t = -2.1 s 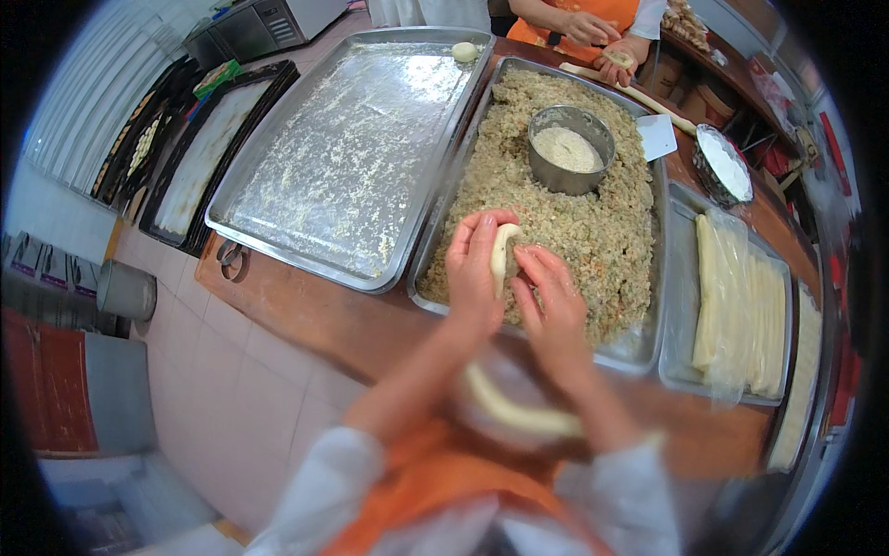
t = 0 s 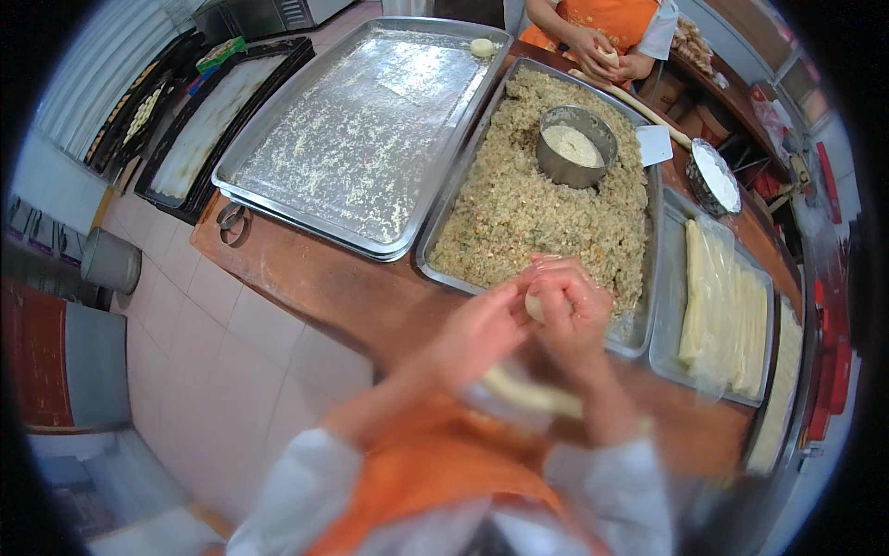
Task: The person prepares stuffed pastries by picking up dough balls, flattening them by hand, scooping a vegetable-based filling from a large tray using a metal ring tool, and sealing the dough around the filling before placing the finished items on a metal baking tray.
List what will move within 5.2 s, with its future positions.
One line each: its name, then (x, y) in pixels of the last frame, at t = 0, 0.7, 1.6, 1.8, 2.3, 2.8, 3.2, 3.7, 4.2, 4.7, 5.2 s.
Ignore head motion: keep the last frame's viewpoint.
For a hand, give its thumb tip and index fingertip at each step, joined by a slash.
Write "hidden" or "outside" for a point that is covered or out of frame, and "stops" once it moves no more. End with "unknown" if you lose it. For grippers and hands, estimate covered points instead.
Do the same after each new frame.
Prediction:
round stuffed dough bun: (535, 304) (532, 317) (511, 328) (520, 331) (519, 340) (500, 343) (492, 342) (480, 344) (460, 323) (448, 329) (447, 325)
left hand: (505, 284)/(537, 276) (502, 320)/(512, 309) (492, 325)/(504, 310) (480, 314)/(502, 308) (486, 334)/(500, 314) (498, 355)/(495, 309) (484, 345)/(489, 314) (479, 356)/(474, 306) (451, 334)/(457, 292) (443, 338)/(445, 300) (418, 318)/(434, 299)
right hand: (524, 294)/(521, 275) (501, 314)/(510, 299) (506, 320)/(524, 283) (497, 314)/(490, 277) (506, 328)/(475, 301) (519, 307)/(483, 320) (505, 307)/(469, 317) (493, 304)/(456, 308) (472, 302)/(456, 280) (479, 334)/(473, 314) (476, 331)/(473, 312)

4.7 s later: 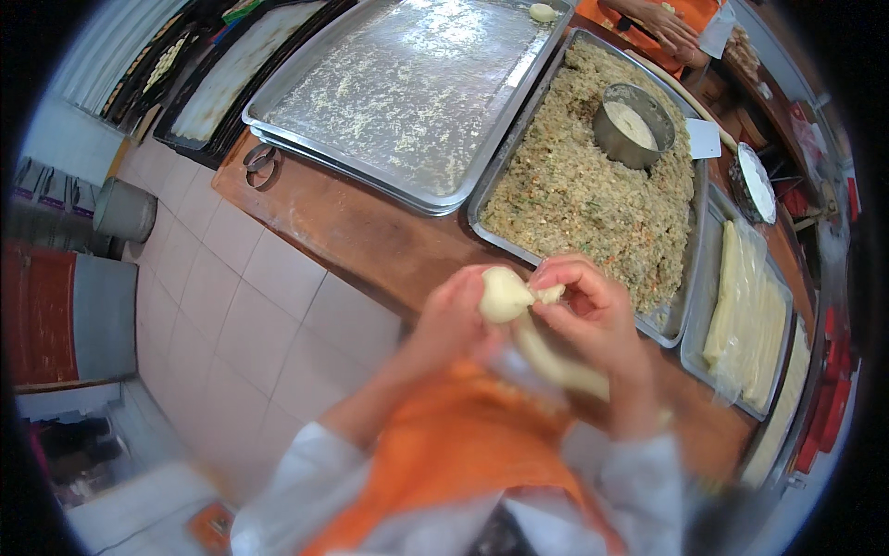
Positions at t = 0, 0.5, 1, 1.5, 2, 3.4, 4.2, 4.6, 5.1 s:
round stuffed dough bun: (503, 295) (503, 289) (498, 287) (401, 248) (402, 255) (430, 153) stops
long rolled dough log: (572, 375) (572, 375) (572, 375) (572, 375) (572, 375) (572, 375) (602, 381) (627, 396) (624, 397)
small dough scrap: (549, 293) (551, 289) (574, 295) (594, 302) (566, 292) (543, 296) hidden hidden hidden
left hand: (497, 304)/(499, 262) (475, 279)/(490, 260) (497, 293)/(501, 261) (409, 270)/(396, 223) (413, 291)/(403, 243) (534, 296)/(537, 277) (535, 342)/(535, 319) (557, 331)/(564, 297) (578, 329)/(582, 318)
right hand: (541, 304)/(538, 282) (538, 301)/(539, 280) (534, 319)/(533, 313) (577, 303)/(595, 297) (553, 299)/(567, 286) (540, 310)/(559, 278) (539, 362)/(554, 332) (547, 363)/(549, 337) (553, 361)/(561, 349)

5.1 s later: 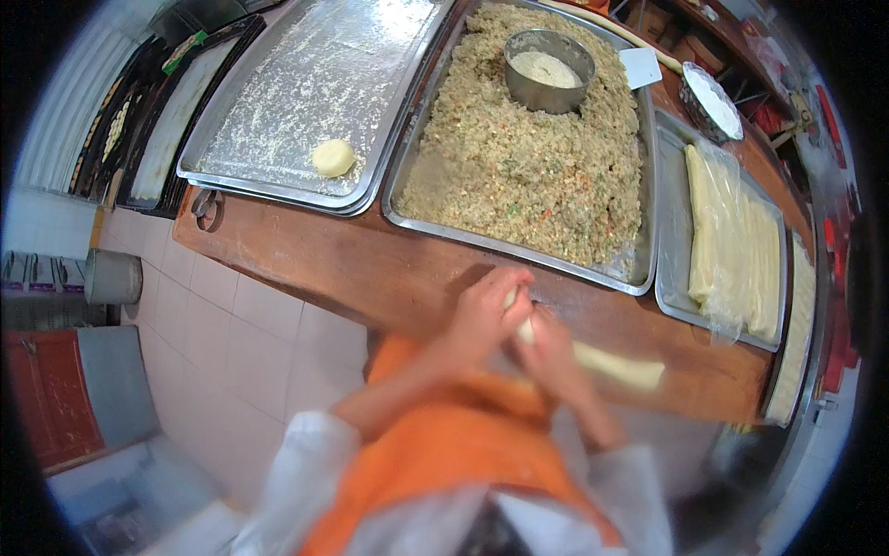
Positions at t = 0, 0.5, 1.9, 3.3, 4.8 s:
round stuffed dough bun: (517, 309) hidden (415, 302) (506, 175) (504, 187)
long rolled dough log: (594, 360) (553, 340) (560, 350) stops
left hand: (525, 295)/(527, 284) (431, 290)/(435, 259) (399, 310)/(412, 284) (484, 153)/(491, 130) (477, 147)/(504, 150)
right hand: (509, 334)/(515, 320) (529, 315)/(541, 287) (529, 141)/(526, 148) (520, 190)/(511, 156) (502, 174)/(512, 141)

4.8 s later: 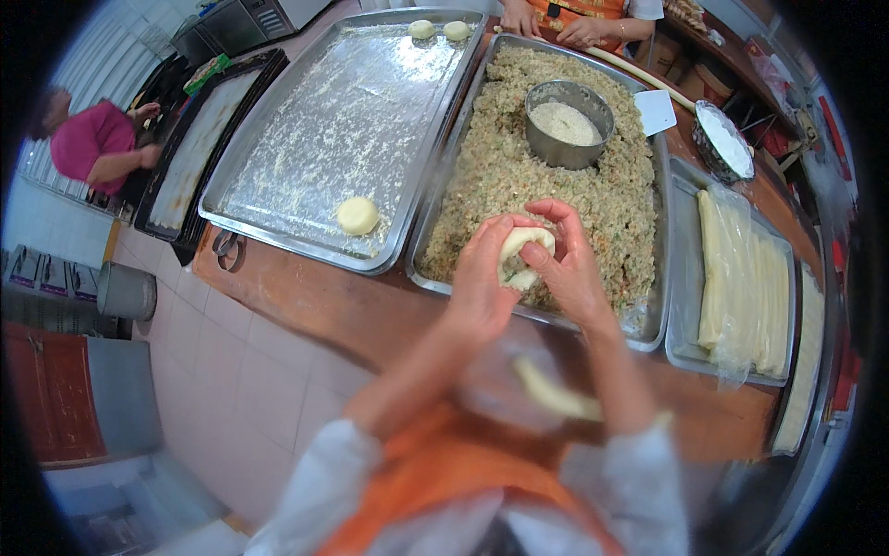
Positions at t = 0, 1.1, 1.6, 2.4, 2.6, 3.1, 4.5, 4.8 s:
round stuffed dough bun: (525, 256) (527, 336) (520, 325) (505, 328) (492, 339) (495, 346) (486, 361) (479, 355)
left hand: (500, 216)/(526, 219) (512, 319)/(538, 297) (472, 306)/(516, 297) (462, 315)/(498, 306) (482, 330)/(497, 312) (489, 345)/(503, 310) (477, 382)/(484, 320) (477, 362)/(484, 341)
right hand: (524, 243)/(534, 207) (505, 335)/(491, 288) (485, 331)/(492, 300) (472, 342)/(467, 293) (491, 329)/(470, 297) (517, 322)/(477, 319) (493, 316)/(455, 330) (490, 311)/(449, 322)

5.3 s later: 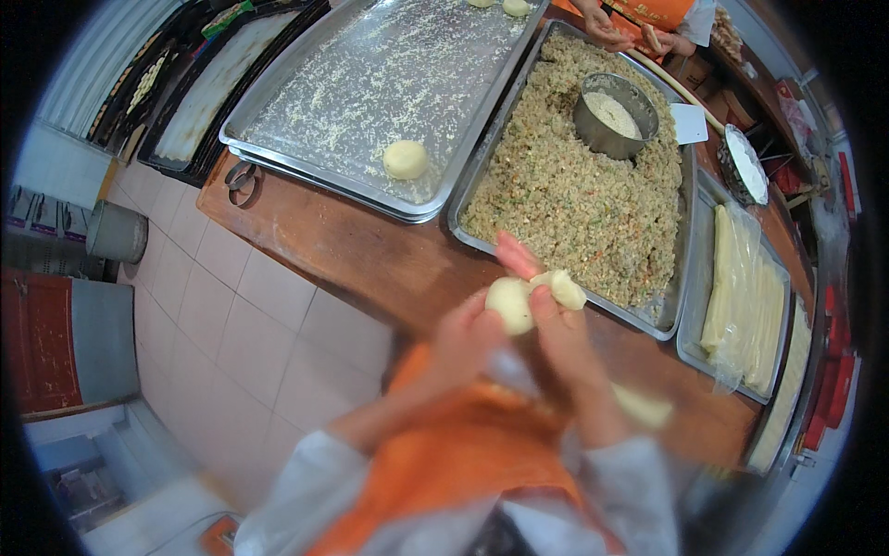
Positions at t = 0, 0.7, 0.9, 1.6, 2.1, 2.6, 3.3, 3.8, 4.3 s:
round stuffed dough bun: (510, 304) (504, 285) (498, 294) (501, 294) (506, 295) (510, 290) (396, 263) (411, 265) (419, 284)
small dough scrap: hidden (551, 296) (544, 295) (549, 299) (553, 306) (545, 315) (592, 310) (575, 290) (579, 302)
left hand: (500, 311)/(511, 288) (482, 259)/(497, 256) (471, 259)/(495, 262) (473, 273)/(504, 272) (485, 243)/(506, 246) (514, 305)/(515, 259) (395, 281)/(396, 245) (420, 293)/(414, 249) (422, 290)/(409, 249)
right hand: (526, 287)/(503, 264) (540, 305)/(536, 284) (536, 303)/(533, 279) (534, 310)/(538, 286) (534, 318)/(540, 291) (536, 320)/(542, 299) (582, 313)/(594, 296) (565, 296)/(574, 278) (570, 305)/(579, 289)

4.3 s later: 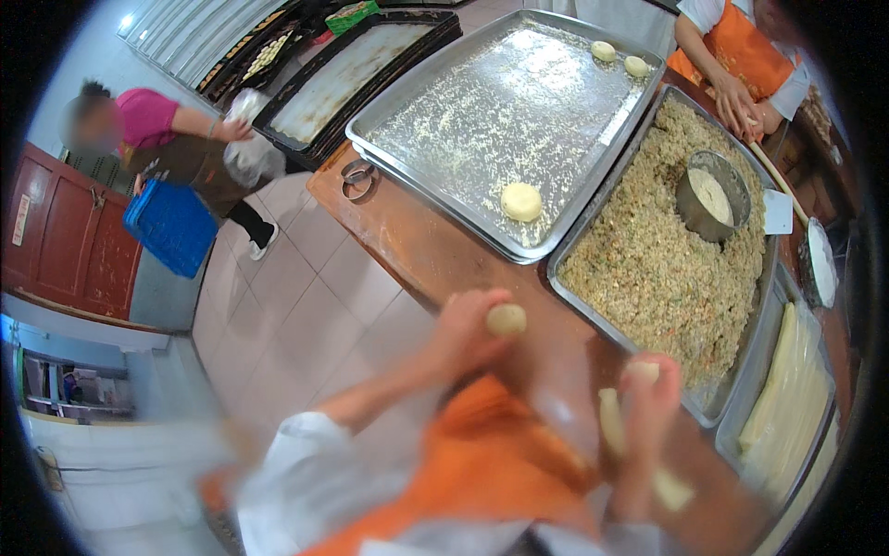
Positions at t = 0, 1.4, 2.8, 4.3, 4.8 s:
round stuffed dough bun: (506, 320) (472, 170) stops
long rolled dough log: (626, 453) (651, 460) (663, 462) (658, 449) (658, 449)
left hand: (506, 326)/(504, 286) (595, 405)/(608, 390) (591, 391)/(613, 375) (567, 396)/(588, 353) (548, 391)/(564, 363)
right hand: (633, 373)/(644, 359) (608, 438)/(627, 419) (629, 446)/(656, 428) (709, 284)/(697, 303) (708, 294)/(699, 295)

